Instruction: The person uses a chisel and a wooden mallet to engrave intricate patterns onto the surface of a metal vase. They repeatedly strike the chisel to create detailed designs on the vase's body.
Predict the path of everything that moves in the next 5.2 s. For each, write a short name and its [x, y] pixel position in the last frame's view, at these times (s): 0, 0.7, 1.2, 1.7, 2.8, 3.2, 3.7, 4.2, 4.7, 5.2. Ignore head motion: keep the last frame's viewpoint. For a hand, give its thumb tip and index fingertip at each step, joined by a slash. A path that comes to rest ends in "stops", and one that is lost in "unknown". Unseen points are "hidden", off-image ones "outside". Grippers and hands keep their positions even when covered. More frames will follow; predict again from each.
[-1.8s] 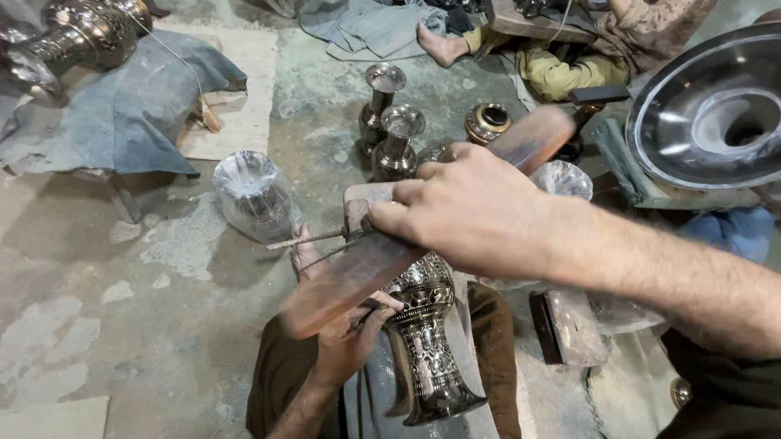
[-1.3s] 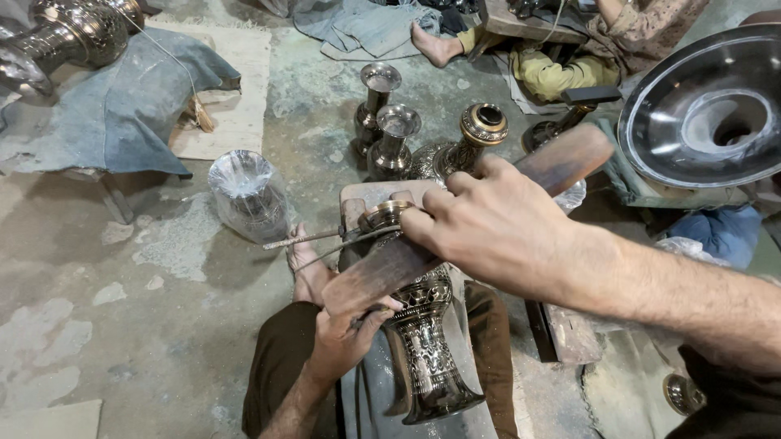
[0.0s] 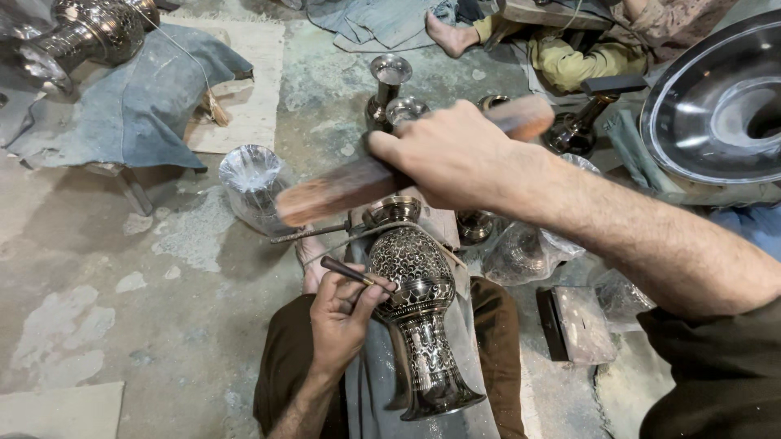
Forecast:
wooden mallet stick: [415, 162] [396, 180] [430, 176] [440, 173] [483, 245] [488, 224] [490, 217] [471, 208] [484, 205] [507, 229]
small metal chisel: [354, 273] [361, 270] [368, 268] [369, 267] [398, 262] [383, 271] [388, 274] [386, 269] [390, 268] [393, 269]
left hand: [376, 289]/[365, 269] [376, 284]/[369, 266] [378, 282]/[375, 262] [380, 284]/[376, 257] [396, 289]/[404, 272] [384, 289]/[391, 270] [384, 290]/[392, 273] [385, 291]/[395, 273] [388, 290]/[398, 275] [391, 290]/[404, 275]
right hand: [416, 163]/[396, 146] [405, 200]/[378, 173] [435, 180]/[416, 169] [443, 173]/[418, 166] [488, 261]/[483, 235] [484, 251]/[479, 219] [500, 218]/[481, 202] [482, 233]/[475, 202] [495, 235]/[483, 198] [517, 251]/[492, 212]

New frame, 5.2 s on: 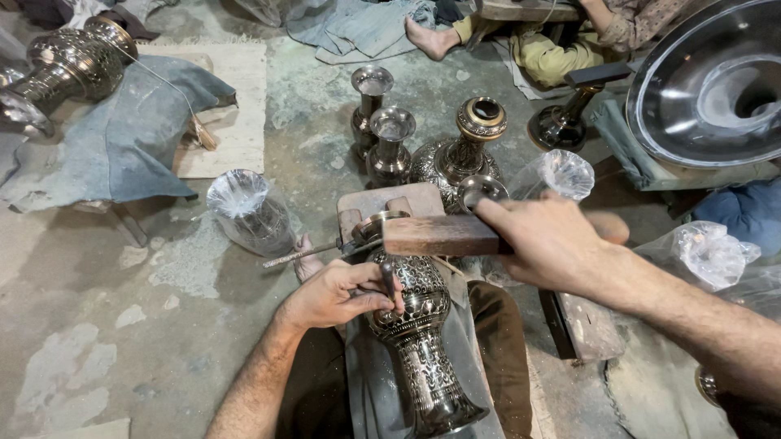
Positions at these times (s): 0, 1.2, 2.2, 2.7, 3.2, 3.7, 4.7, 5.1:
wooden mallet stick: [500, 233] [472, 196] [484, 218] [497, 215] [505, 234] [506, 222] [375, 190] [383, 188]
small metal chisel: [389, 283] [389, 283] [396, 283] [402, 280] [401, 277] [407, 278] [363, 286] [364, 284]
left hand: [389, 305]/[400, 288] [390, 304]/[393, 284] [395, 304]/[397, 291] [394, 304]/[408, 283] [396, 302]/[408, 289] [401, 300]/[415, 281] [383, 299]/[372, 285] [384, 298]/[371, 286]
right hand: [513, 254]/[484, 217] [476, 239]/[468, 206] [495, 243]/[478, 207] [501, 244]/[481, 215] [515, 255]/[495, 219] [517, 245]/[506, 214] [396, 215]/[376, 168] [405, 200]/[392, 177]

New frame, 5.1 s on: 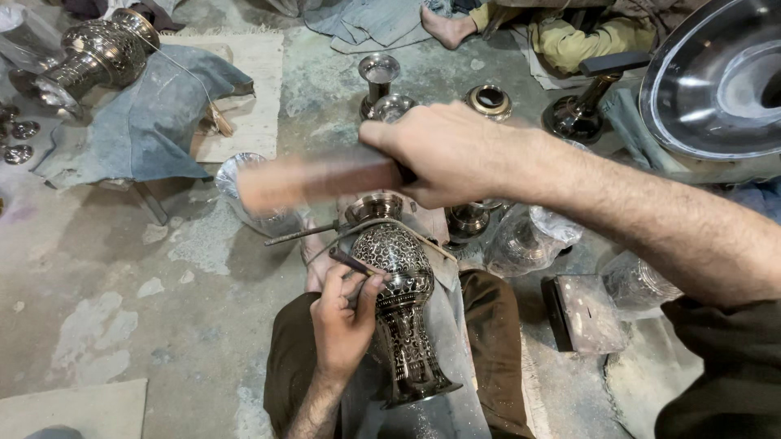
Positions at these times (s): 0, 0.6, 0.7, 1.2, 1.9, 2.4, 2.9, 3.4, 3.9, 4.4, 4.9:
wooden mallet stick: [372, 171] [382, 163] [432, 157] [397, 164] [436, 172] [458, 183] [436, 192] [450, 198] [466, 195] [461, 203] [456, 197]
small metal chisel: [358, 265] [364, 261] [364, 260] [369, 256] [366, 256] [361, 263] [373, 272] [373, 274] [379, 277] [378, 270] [380, 269]
left hand: [375, 279]/[364, 267] [378, 276]/[370, 267] [378, 275]/[367, 266] [382, 274]/[376, 259] [380, 275]/[380, 261] [376, 278]/[372, 265] [382, 289]/[375, 275] [383, 288]/[376, 276] [384, 292]/[378, 276] [382, 290]/[377, 277] [383, 291]/[384, 277]
right hand: [392, 183]/[381, 160] [395, 191]/[390, 150] [426, 175]/[402, 158] [409, 188]/[400, 156] [446, 184]/[424, 166] [452, 197]/[439, 176] [466, 213]/[453, 187] [470, 216]/[447, 183] [478, 194]/[456, 184] [473, 224]/[459, 193] [483, 214]/[467, 195]

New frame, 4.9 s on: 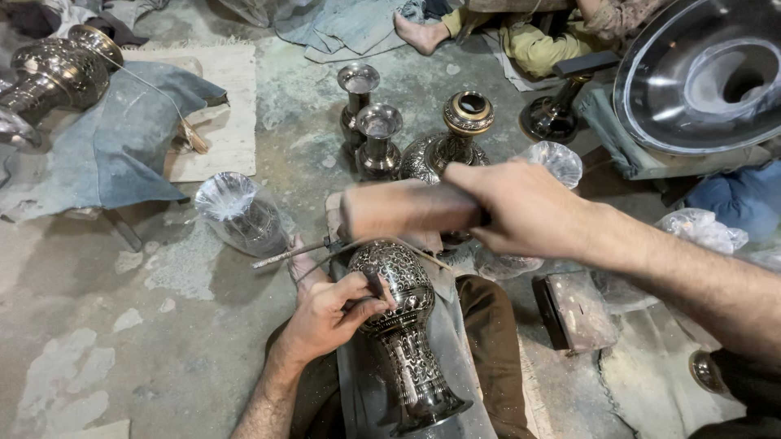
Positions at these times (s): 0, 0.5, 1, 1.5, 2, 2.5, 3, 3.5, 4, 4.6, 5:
wooden mallet stick: [449, 207] [442, 195] [474, 227] [480, 301] [532, 264] [521, 277] [516, 280] [508, 269] [542, 253] [501, 246] [512, 247]
small metal chisel: [376, 284] [369, 282] [352, 265] [427, 286] [426, 292] [429, 292] [429, 293] [429, 285] [429, 281] [421, 271] [422, 273]
left hand: [381, 307]/[380, 293] [378, 300]/[378, 288] [366, 289]/[368, 267] [410, 310]/[424, 286] [409, 314]/[422, 289] [405, 311]/[424, 287] [407, 314]/[428, 291] [404, 306]/[427, 284] [405, 305]/[423, 282] [405, 297]/[419, 270] [404, 297]/[421, 272]
right hand: [477, 222]/[460, 204] [452, 221]/[447, 190] [477, 262]/[462, 212] [487, 317]/[498, 298] [510, 289]/[516, 263] [521, 292]/[519, 267] [521, 292]/[520, 273] [506, 283]/[509, 264] [503, 280]/[513, 266] [496, 263]/[503, 234] [493, 270]/[506, 256]

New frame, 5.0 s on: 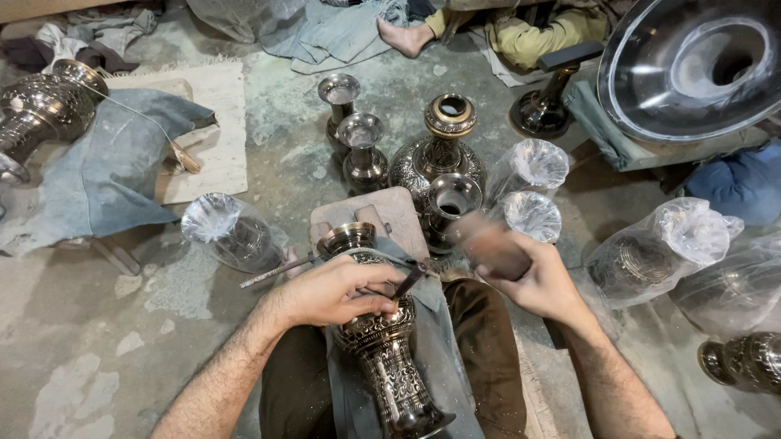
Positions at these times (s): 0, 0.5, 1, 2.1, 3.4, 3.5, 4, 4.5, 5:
wooden mallet stick: [500, 250] [491, 260] [494, 255] [485, 252] [447, 237] [464, 237] [463, 232] [459, 228] [467, 215]
small metal chisel: [408, 283] [411, 283] [412, 283] [392, 263] [370, 294] [372, 297] [374, 293] [376, 289] [369, 280]
left hand: [391, 309]/[408, 282] [390, 311]/[411, 285] [389, 309]/[416, 285] [387, 292]/[397, 269] [378, 313]/[371, 295] [379, 312]/[374, 299] [378, 311]/[372, 294] [377, 311]/[375, 284] [375, 303]/[371, 277]
right hand: [482, 274]/[495, 259] [490, 272]/[497, 252] [495, 269]/[498, 258] [480, 281]/[485, 256] [457, 258]/[438, 220] [468, 250]/[456, 215] [482, 238]/[470, 221] [478, 244]/[468, 217] [471, 219]/[460, 204]

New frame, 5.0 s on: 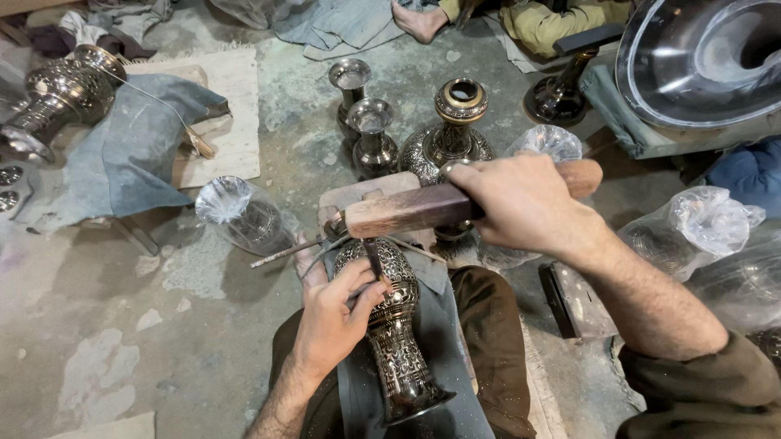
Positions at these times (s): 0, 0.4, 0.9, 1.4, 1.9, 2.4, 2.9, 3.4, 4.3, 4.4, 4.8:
wooden mallet stick: [473, 200] [470, 222] [469, 258] [486, 207] [496, 212] [509, 213] [505, 217] [490, 248] [487, 223] [447, 206] [464, 203]
small metal chisel: [375, 262] [360, 258] [398, 265] [399, 266] [405, 268] [410, 267] [413, 265] [400, 259] [378, 272] [374, 275] [377, 279]
left hand: [380, 285]/[377, 259] [374, 280]/[371, 260] [396, 290]/[392, 258] [394, 290]/[393, 264] [397, 294]/[398, 266] [402, 295]/[404, 262] [401, 294]/[407, 263] [401, 285]/[404, 253] [391, 290]/[374, 272] stops
right hand: [477, 204]/[467, 188] [471, 261]/[476, 214] [475, 294]/[463, 235] [482, 252]/[485, 185] [492, 252]/[496, 195] [496, 254]/[505, 198] [500, 256]/[501, 201] [498, 264]/[478, 221] [483, 239]/[447, 207] [468, 230]/[440, 176] [474, 208]/[436, 178]

